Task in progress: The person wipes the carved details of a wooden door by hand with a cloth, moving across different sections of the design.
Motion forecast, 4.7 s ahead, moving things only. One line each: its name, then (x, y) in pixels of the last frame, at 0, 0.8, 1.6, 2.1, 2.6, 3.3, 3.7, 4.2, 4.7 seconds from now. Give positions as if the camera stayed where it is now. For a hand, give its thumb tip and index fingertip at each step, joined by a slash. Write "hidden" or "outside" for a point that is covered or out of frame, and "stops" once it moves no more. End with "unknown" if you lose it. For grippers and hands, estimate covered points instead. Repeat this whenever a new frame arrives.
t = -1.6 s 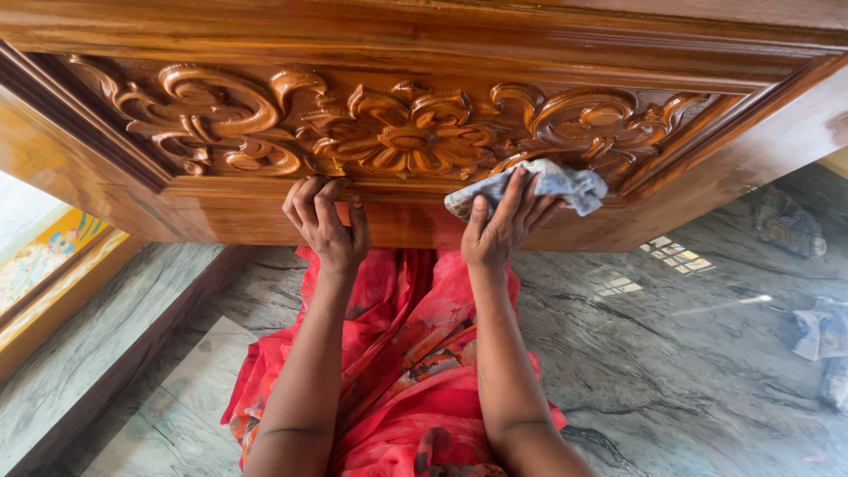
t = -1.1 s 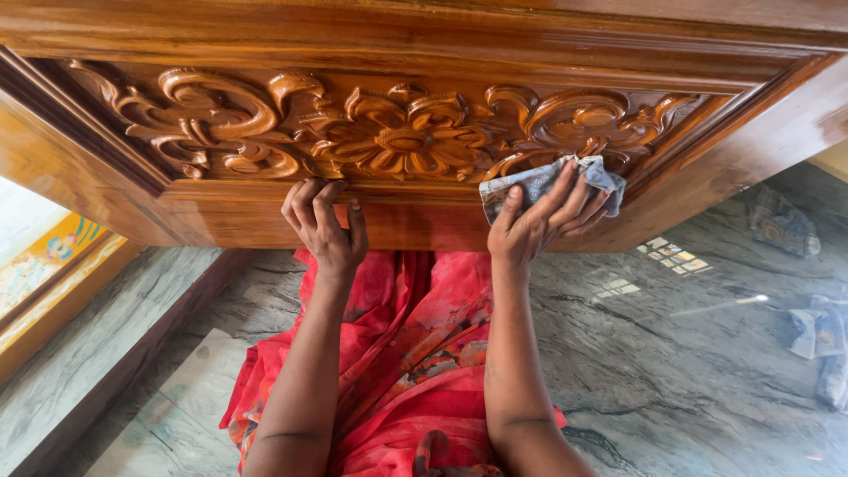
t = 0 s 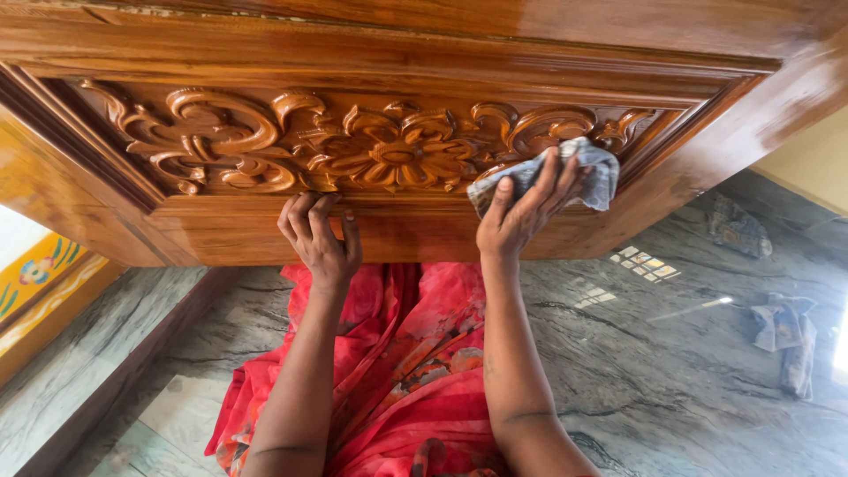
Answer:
blue-grey patterned cloth: (550, 176) (532, 158) (501, 149) (533, 134) (564, 173) (564, 177) (600, 128) (504, 116) (632, 157)
right hand: (507, 182)/(557, 153) (504, 169)/(546, 140) (455, 157)/(515, 119) (490, 148)/(531, 103) (538, 176)/(597, 155) (542, 176)/(604, 155) (571, 137)/(648, 114) (454, 126)/(521, 75) (611, 166)/(679, 158)

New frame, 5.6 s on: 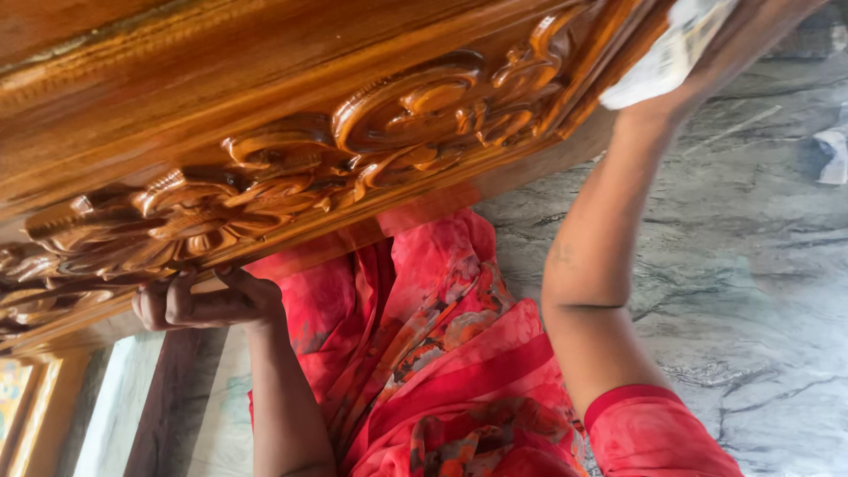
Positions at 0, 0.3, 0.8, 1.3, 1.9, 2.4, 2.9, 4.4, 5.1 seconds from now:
blue-grey patterned cloth: (673, 50) (691, 51) (544, 140) (344, 193) (325, 225) (306, 267) (154, 308) (61, 338) (234, 256)
left hand: (217, 263)/(184, 271) (214, 265)/(181, 273) (228, 253)/(198, 255) (309, 253)/(271, 238) (314, 241)/(293, 232) (281, 252)/(271, 240) (77, 331)/(100, 326) (75, 332)/(22, 347) (297, 226)/(236, 232)
right hand: (707, 41)/(799, 0) (685, 64)/(763, 32) (561, 135)/(603, 116) (330, 226)/(335, 190) (333, 229)/(347, 201) (337, 261)/(337, 228) (342, 236)/(348, 218) (333, 230)/(331, 200) (344, 216)/(361, 181)

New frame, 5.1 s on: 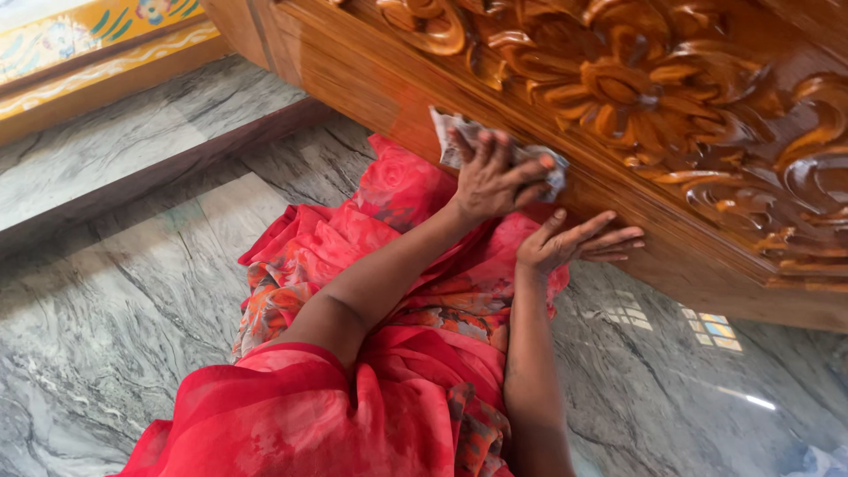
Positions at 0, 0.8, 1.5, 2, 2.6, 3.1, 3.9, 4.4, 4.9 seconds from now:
blue-grey patterned cloth: (498, 152) (411, 72) (499, 127) (463, 85) (316, 19) (496, 125) outside outside outside
left hand: (552, 186)/(550, 150) (455, 85)/(427, 32) (545, 162)/(503, 108) (520, 130)/(484, 64) (323, 23)/outside (550, 155)/(513, 100) outside unknown
right hand: (563, 212)/(619, 213) (564, 213)/(617, 212) (567, 183)/(614, 174) (575, 188)/(624, 180) (579, 194)/(627, 187) (568, 192)/(610, 181) (574, 205)/(614, 194) (575, 207)/(617, 196) (578, 209)/(620, 200)

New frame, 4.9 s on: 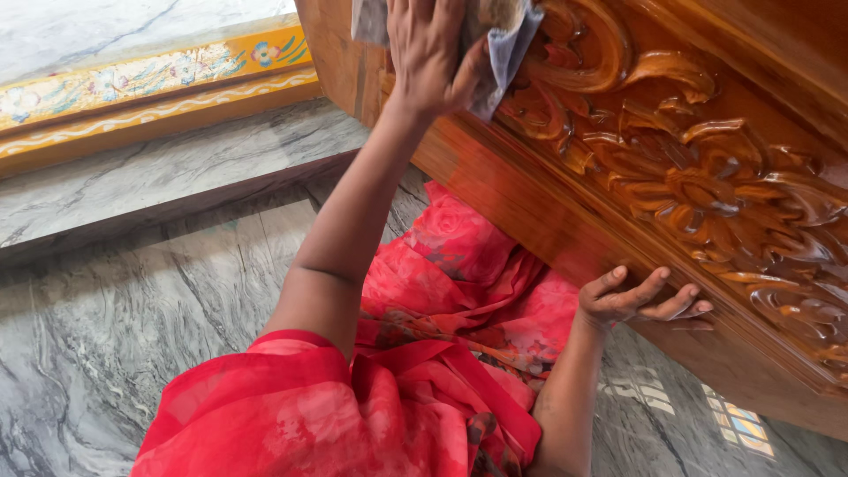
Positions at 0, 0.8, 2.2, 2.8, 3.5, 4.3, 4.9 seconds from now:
blue-grey patterned cloth: (457, 33) (613, 203) (631, 284) (730, 351) (754, 374) (755, 372) outside
left hand: (486, 39)/outside (661, 239)/(664, 189) (602, 262)/(624, 253) (598, 260)/(628, 249) (608, 265)/(625, 238) (607, 261)/(624, 244) (607, 265)/(623, 249)
right hand: (624, 273)/(668, 270) (622, 278)/(659, 285) (588, 281)/(623, 277) (710, 334)/(731, 341) (738, 359)/(771, 364) (731, 356)/(766, 362) outside

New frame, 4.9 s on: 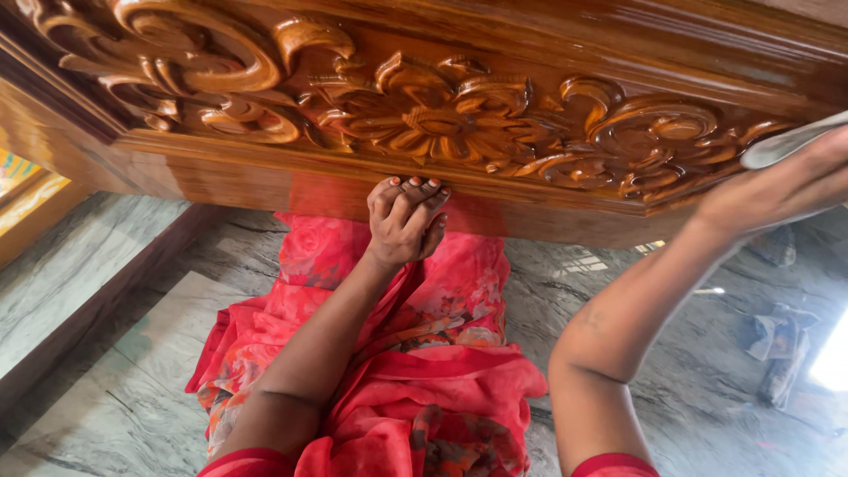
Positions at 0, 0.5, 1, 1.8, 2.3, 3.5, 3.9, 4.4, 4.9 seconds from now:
blue-grey patterned cloth: (798, 143) (682, 199) (481, 204) (529, 223) (706, 210) (498, 210) (457, 209) (444, 200) (323, 187)
left hand: (443, 212)/(444, 190) (440, 209)/(443, 187) (436, 214)/(434, 186) (437, 209)/(435, 184) (438, 210)/(437, 184) (474, 272)/(486, 242) (490, 266)/(440, 216) (472, 247)/(427, 201) (381, 195)/(333, 166)
right hand: (837, 156)/outside (637, 211)/(703, 192) (432, 222)/(458, 190) (515, 221)/(558, 220) (682, 212)/(722, 210) (452, 210)/(508, 200) (410, 251)/(442, 227) (417, 242)/(443, 222) (441, 225)/(467, 212)

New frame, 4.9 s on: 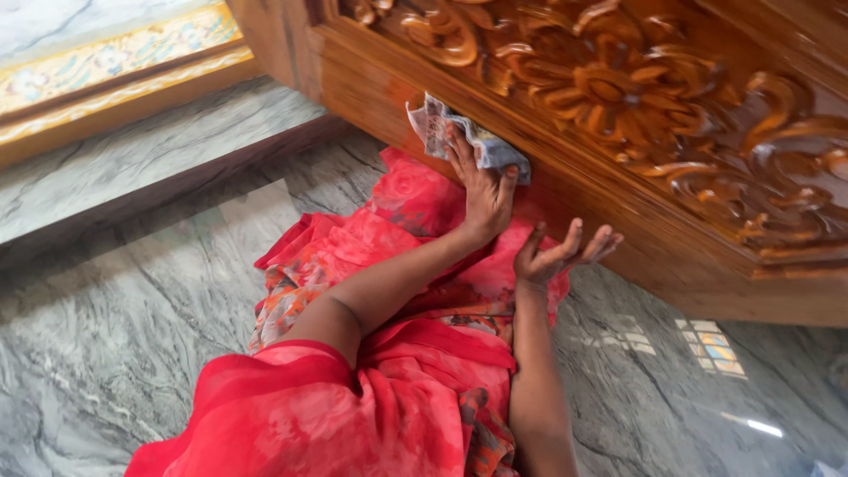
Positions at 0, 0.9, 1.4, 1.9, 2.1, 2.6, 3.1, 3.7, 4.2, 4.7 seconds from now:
blue-grey patterned cloth: (466, 140) (268, 64) (328, 80) outside (414, 7) outside (610, 21) outside (572, 45) (574, 51)
left hand: (513, 170)/(483, 127) (277, 66)/(246, 65) (370, 97)/(322, 62) (412, 44)/outside (478, 96)/(462, 14) outside (625, 87)/(665, 4) outside (655, 108)/(641, 7) (512, 129)/(499, 68)
right hand: (545, 223)/(579, 220) (547, 226)/(589, 217) (546, 225)/(585, 212) (544, 220)/(579, 205) (543, 220)/(578, 204) (543, 219)/(577, 203) (546, 219)/(579, 202) (545, 221)/(579, 205) (509, 189)/(518, 147) (509, 65)/outside

